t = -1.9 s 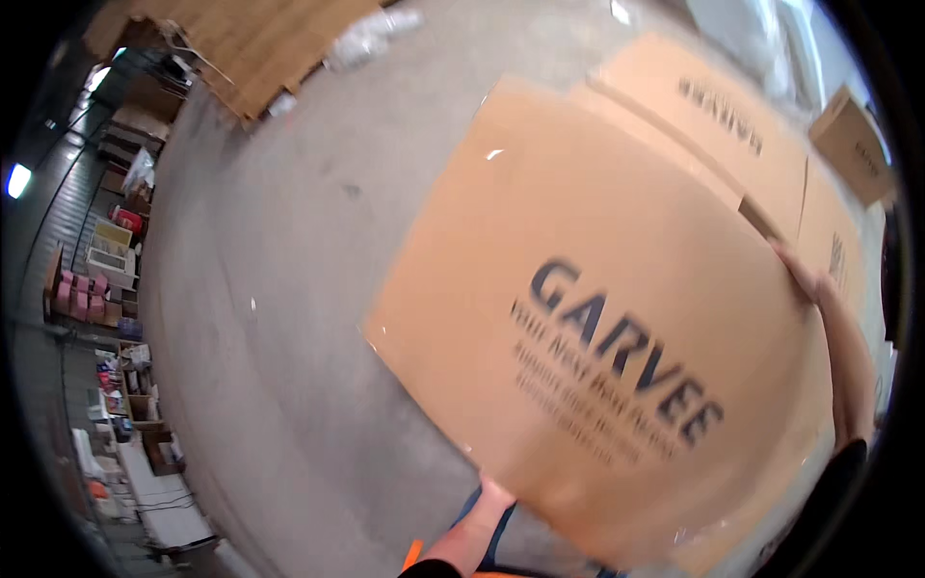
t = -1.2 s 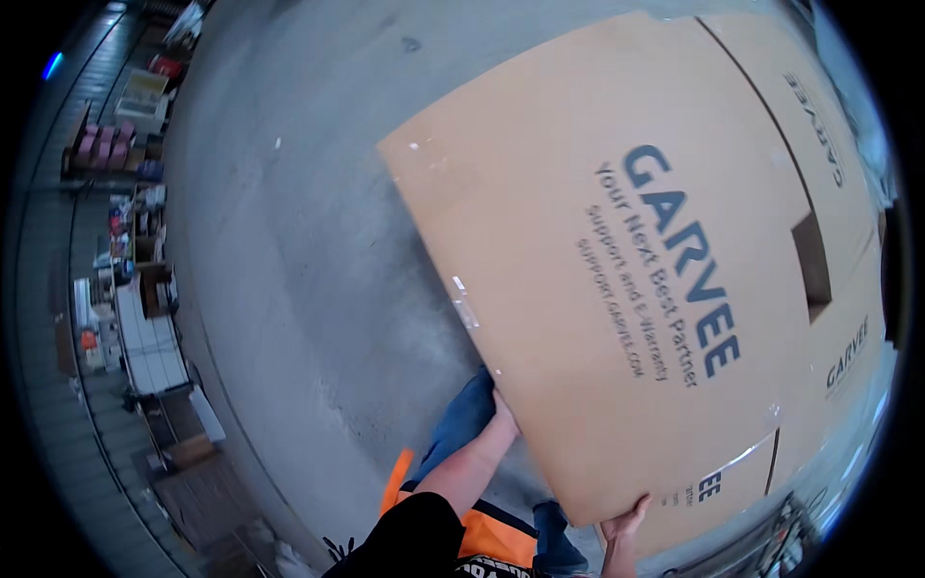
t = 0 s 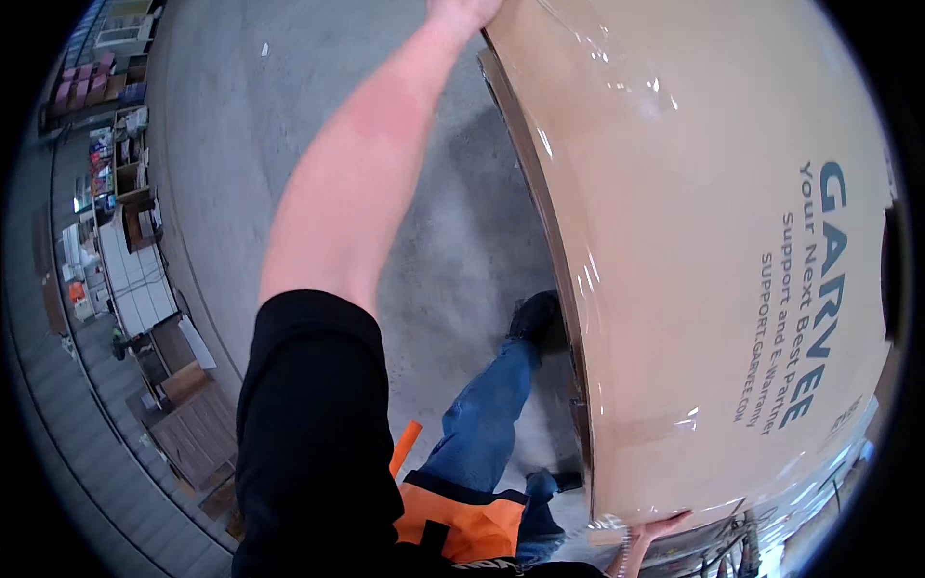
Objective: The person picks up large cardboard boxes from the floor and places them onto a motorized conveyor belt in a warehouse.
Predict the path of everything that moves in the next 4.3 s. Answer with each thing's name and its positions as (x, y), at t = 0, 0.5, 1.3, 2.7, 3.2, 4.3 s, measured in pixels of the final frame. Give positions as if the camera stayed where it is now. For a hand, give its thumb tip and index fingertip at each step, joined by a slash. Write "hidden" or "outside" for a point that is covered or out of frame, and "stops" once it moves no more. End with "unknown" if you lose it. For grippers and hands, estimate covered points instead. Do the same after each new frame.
large flat GARVEE cardboard box: (737, 267) (735, 276) (785, 293) (733, 498) (733, 498) hidden
left hand: outside outside (458, 32)/(436, 15) (420, 495)/(433, 486) (620, 535)/(622, 521) outside
right hand: (689, 508)/(684, 481) (698, 509)/(688, 481) (673, 499)/(671, 475) (411, 549)/(409, 545) (462, 573)/(462, 565) outside

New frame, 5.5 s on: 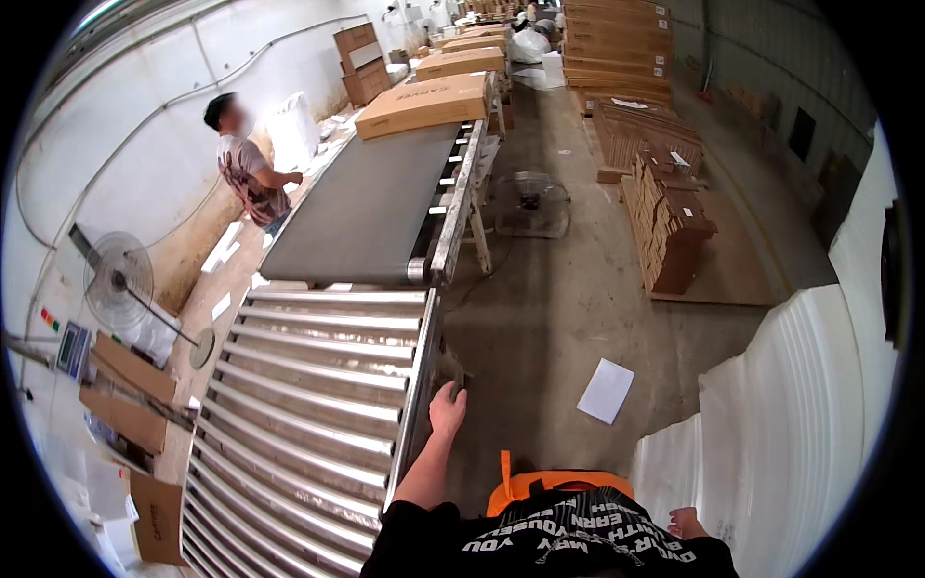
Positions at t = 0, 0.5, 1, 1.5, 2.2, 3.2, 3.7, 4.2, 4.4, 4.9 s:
left hand: (462, 397)/(451, 390) (440, 356)/(414, 350) (438, 288)/(414, 288) (444, 225)/(414, 236) (471, 249)/(449, 243) (557, 160)/(545, 156) (653, 118)/(648, 132) (628, 100)/(626, 109) (604, 89)/(605, 95) (555, 76)/(557, 82)
right hand: (671, 516)/(670, 518) (649, 423)/(656, 426) (626, 316)/(628, 317) (651, 309)/(649, 311) (584, 202)/(586, 203) (620, 219)/(623, 224) (591, 180)/(591, 185) (601, 155)/(602, 159) (579, 136)/(579, 139) (544, 131)/(541, 135)

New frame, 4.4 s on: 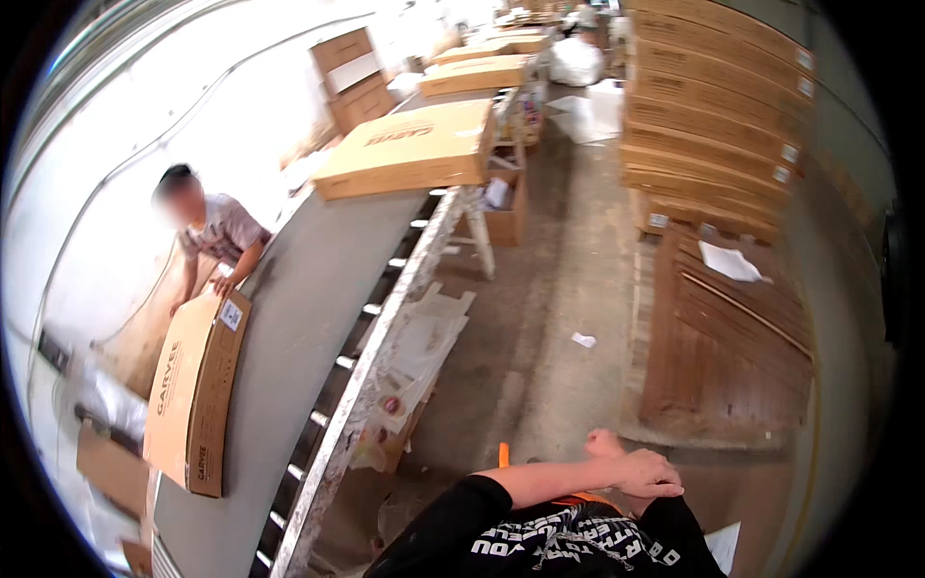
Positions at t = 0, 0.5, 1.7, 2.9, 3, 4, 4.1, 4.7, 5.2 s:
left hand: (676, 492)/(672, 491) (574, 335)/(579, 336) outside unknown
right hand: (588, 447)/(588, 444) (520, 405)/(517, 402) (455, 564)/(446, 560) outside outside outside outside outside outside

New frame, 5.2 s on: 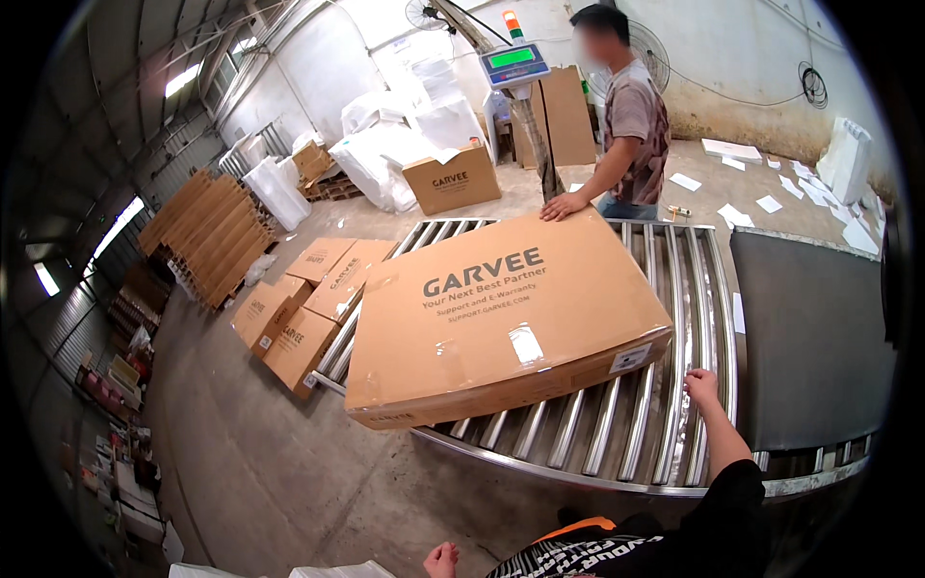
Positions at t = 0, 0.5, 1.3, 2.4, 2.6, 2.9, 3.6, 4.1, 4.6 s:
large flat GARVEE cardboard box: (500, 309) (500, 309) (500, 309) (386, 293) (387, 290) (421, 277) hidden hidden hidden
left hand: (447, 545)/(451, 544) (453, 550)/(456, 550) (436, 402)/(413, 387) (454, 322)/(433, 305) (445, 329)/(425, 309) (476, 371)/(450, 340) outside unknown
right hand: (687, 379)/(685, 375) (672, 386)/(671, 382) (609, 367)/(608, 354) (585, 527)/(598, 519) (582, 546)/(596, 539) outside/(613, 573) unknown

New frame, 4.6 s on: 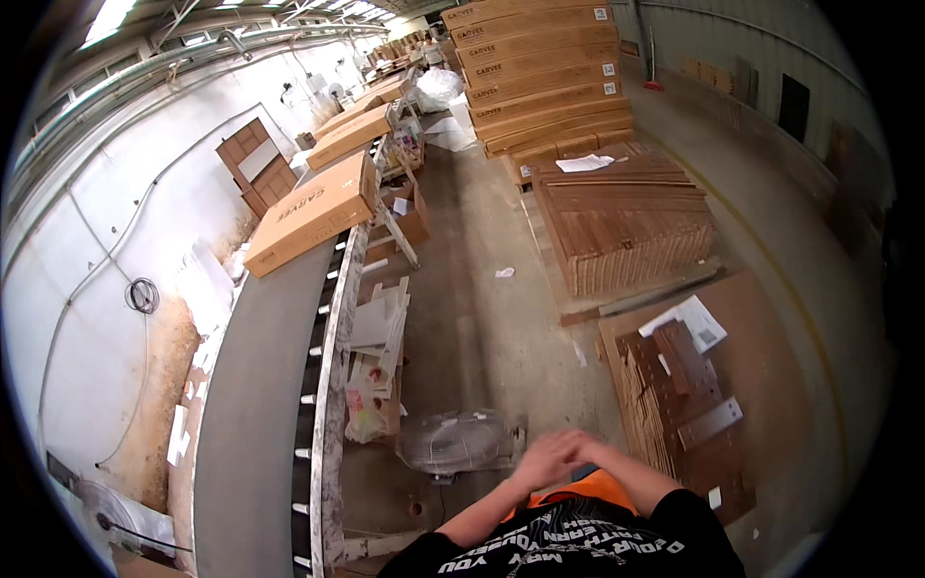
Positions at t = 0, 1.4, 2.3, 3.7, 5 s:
large flat GARVEE cardboard box: (312, 211) (313, 215) (312, 241) (312, 243) (311, 253)
left hand: (579, 467)/(581, 442) (349, 210)/(334, 225) (341, 262)/(333, 262) (337, 244)/(336, 260) (329, 264)/(339, 274)
right hand: (559, 461)/(556, 449) (514, 232)/(516, 233) (436, 188)/(437, 190) (326, 187)/(320, 198) (328, 200)/(324, 208)

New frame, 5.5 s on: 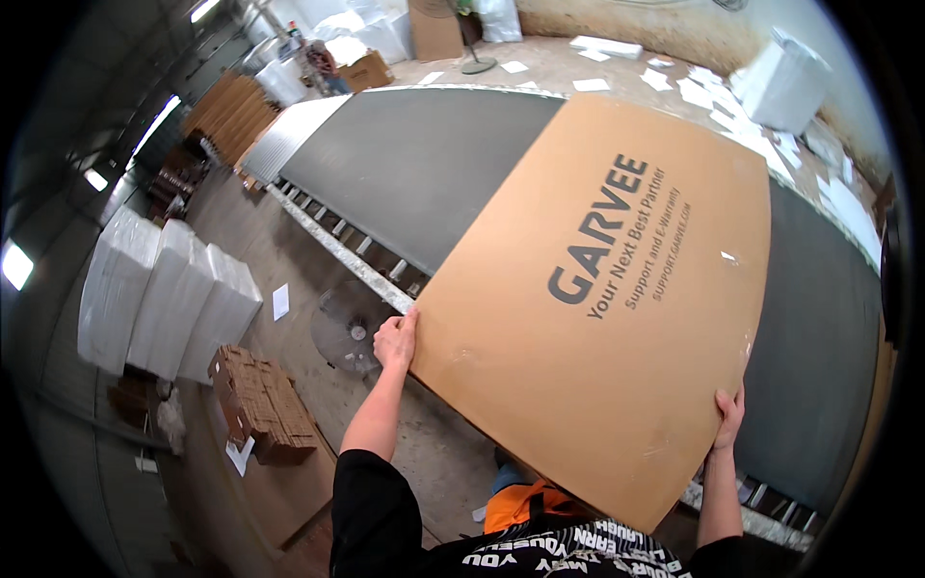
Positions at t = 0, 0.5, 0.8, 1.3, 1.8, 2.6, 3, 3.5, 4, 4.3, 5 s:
large flat GARVEE cardboard box: (604, 289) (621, 295) (624, 287) (643, 299) (640, 329) (647, 312) (656, 302) (659, 306) (600, 285) (581, 291) (599, 227)
left hand: (413, 310)/(403, 321) (412, 297)/(402, 297) (408, 286)/(397, 296) (502, 324)/(482, 296) (605, 411)/(595, 365) (593, 394)/(584, 349) (588, 387)/(580, 342) (584, 394)/(575, 349) (617, 390)/(582, 358) (621, 403)/(588, 351) (590, 335)/(564, 289)
right hand: (724, 394)/(729, 363) (691, 391)/(705, 388) (641, 443)/(669, 436) (624, 489)/(641, 471) outside outside outside outside outside outside outside

